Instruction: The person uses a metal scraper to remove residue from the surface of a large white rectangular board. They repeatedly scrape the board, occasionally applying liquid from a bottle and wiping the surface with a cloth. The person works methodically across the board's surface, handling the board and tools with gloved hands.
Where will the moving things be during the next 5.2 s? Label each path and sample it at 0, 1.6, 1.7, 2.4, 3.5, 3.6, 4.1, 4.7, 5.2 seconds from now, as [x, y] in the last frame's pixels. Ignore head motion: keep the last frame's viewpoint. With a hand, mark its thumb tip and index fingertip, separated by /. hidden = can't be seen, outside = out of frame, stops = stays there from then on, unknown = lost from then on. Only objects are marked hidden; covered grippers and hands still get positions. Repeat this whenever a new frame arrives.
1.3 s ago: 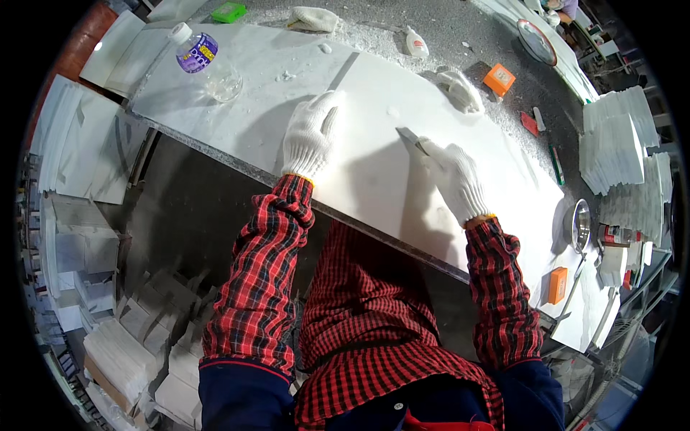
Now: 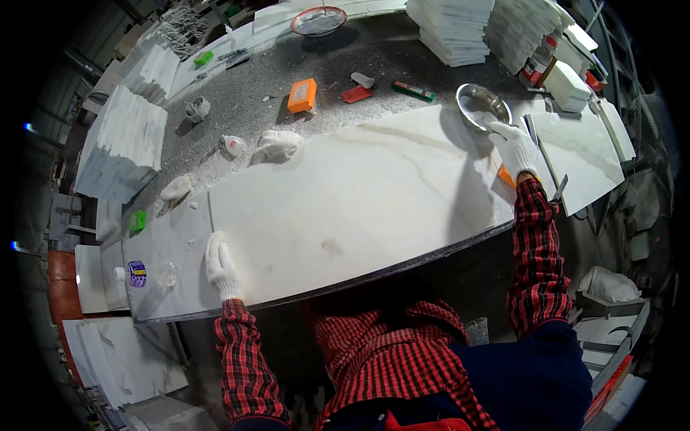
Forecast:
metal scraper blade: [487, 126] [267, 205] [266, 204] [265, 212] [338, 172] [335, 174] [342, 172] [346, 181] [340, 175]
right hand: [492, 137]/[493, 126] [282, 212]/[275, 200] [281, 211]/[273, 200] [282, 216]/[276, 209] [353, 186]/[350, 172] [352, 186]/[349, 172] [350, 190]/[344, 169] [358, 200]/[354, 183] [354, 189]/[350, 174]

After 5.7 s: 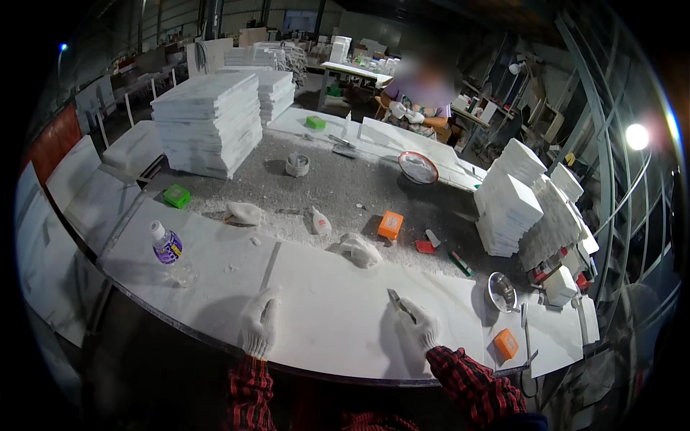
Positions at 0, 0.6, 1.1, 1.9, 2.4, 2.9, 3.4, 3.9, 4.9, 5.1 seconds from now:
small white squeeze bottle with red label: [320, 222] [320, 222] [320, 222] [320, 222] [317, 222] [321, 220] [324, 216] [280, 278] [302, 302] [303, 304]
left hand: [274, 302]/[274, 291] [269, 305]/[271, 295] [272, 298]/[272, 288] [305, 244]/[293, 243] [321, 229]/[297, 230] [323, 232]/[306, 230] [326, 219]/[307, 224] [276, 286]/[272, 282] [291, 305]/[286, 307] [292, 306]/[287, 310]

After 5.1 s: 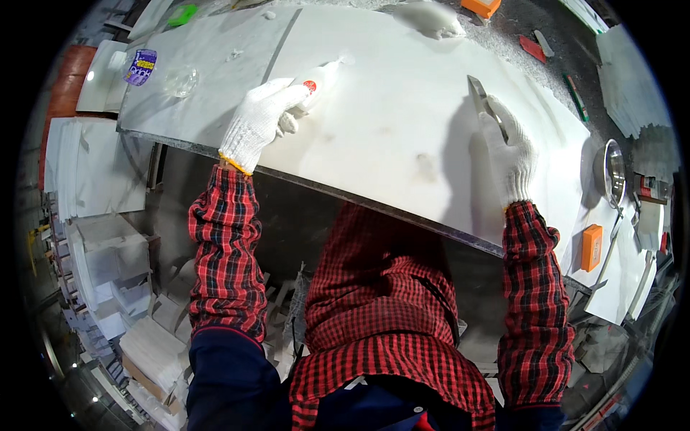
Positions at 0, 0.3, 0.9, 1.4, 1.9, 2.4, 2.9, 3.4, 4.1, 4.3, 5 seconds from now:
small white squeeze bottle with red label: [316, 83] [315, 82] [317, 79] [316, 76] [315, 71] [318, 69] [316, 70] [314, 69] [303, 71] [295, 69] outside
left hand: [302, 88]/[303, 96] [299, 89]/[301, 100] [295, 86]/[301, 90] [296, 79]/[297, 87] [298, 76]/[298, 84] [302, 75]/[301, 85] [298, 75]/[300, 85] [301, 76]/[301, 87] [295, 82]/[299, 92] [289, 78]/[297, 82] outside
right hand: [486, 118]/[491, 103] [483, 117]/[490, 104] [484, 120]/[490, 104] [484, 121]/[492, 104] [485, 121]/[490, 106] [484, 121]/[490, 106] [484, 121]/[491, 106] [485, 123]/[490, 107] [483, 128]/[490, 109] stops

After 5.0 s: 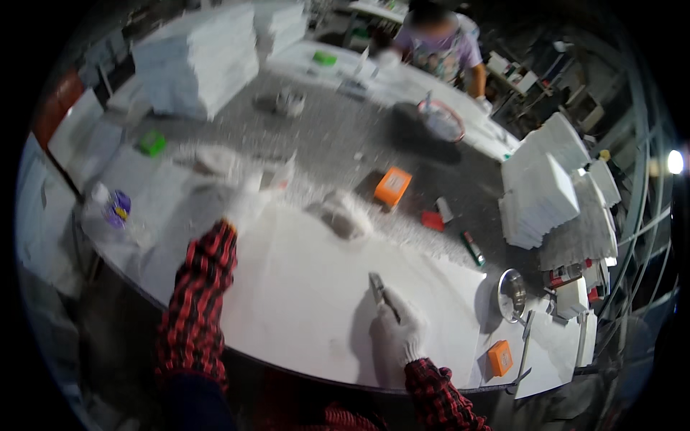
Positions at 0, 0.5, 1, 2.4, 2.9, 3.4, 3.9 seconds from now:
metal scraper blade: [378, 288] [377, 287] [376, 289] [433, 331] [429, 333] [430, 334] [439, 332]
small white squeeze bottle with red label: [284, 176] [291, 172] [290, 174] [289, 189] stops
left hand: [280, 187]/[264, 180] [289, 184]/[283, 168] [287, 185]/[273, 158] [210, 296]/[195, 274] [218, 308]/[201, 289] [205, 317]/[194, 300] [217, 307]/[199, 289]
right hand: [383, 309]/[389, 292] [383, 309]/[388, 293] [379, 309]/[385, 292] [431, 349]/[438, 335] [429, 351]/[438, 338] [429, 350]/[437, 338] [441, 344]/[445, 332]

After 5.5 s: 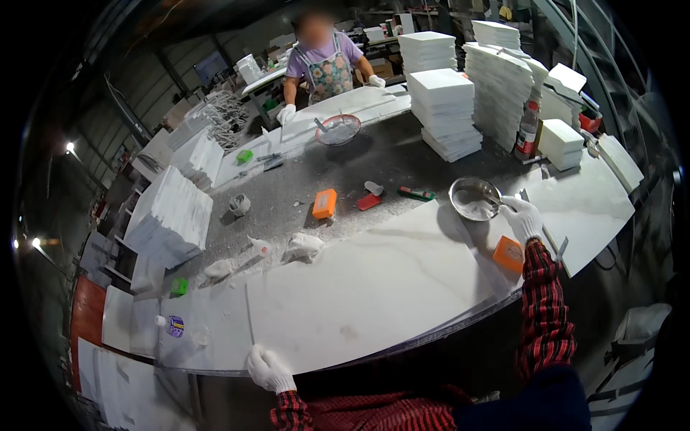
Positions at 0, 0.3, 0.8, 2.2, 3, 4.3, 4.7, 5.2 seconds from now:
metal scraper blade: [495, 200] [493, 197] [487, 212] [353, 270] [368, 244] [358, 253] [350, 264] [365, 247]
left hand: [263, 352]/[260, 349] [263, 351]/[258, 348] [264, 351]/[258, 348] [272, 346]/[260, 341] [307, 339]/[283, 322] [313, 303]/[293, 284] [275, 318]/[251, 299] [301, 320]/[272, 301]
right hand: [502, 208]/[504, 199] [503, 202]/[503, 197] [494, 218]/[493, 210] [368, 277]/[365, 265] [377, 253]/[379, 243] [368, 261]/[369, 250] [362, 262]/[356, 251] [368, 256]/[369, 248]

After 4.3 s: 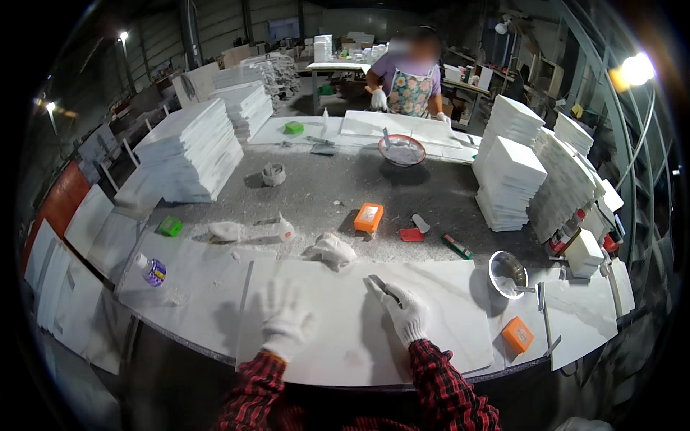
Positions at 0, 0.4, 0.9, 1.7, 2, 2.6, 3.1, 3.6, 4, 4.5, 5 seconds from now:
metal scraper blade: [381, 286] [370, 294] [391, 284] [510, 290] [512, 287] [379, 293] [333, 283] [374, 272] stops
left hand: [314, 315]/[301, 287] [270, 315]/[252, 287] [295, 326]/[272, 296] [274, 306]/[257, 281] [275, 307]/[259, 282] [291, 317]/[265, 288] [297, 318]/[271, 286] [299, 279]/[301, 267] [291, 268]/[313, 270] [284, 267]/[302, 263] [315, 312]/[307, 279]
right hand: [388, 299]/[392, 288] [384, 299]/[381, 284] [391, 295]/[393, 286] [510, 297]/[513, 288] [512, 298]/[514, 291] [393, 307]/[391, 294] [345, 297]/[346, 286] [383, 286]/[387, 277] stops

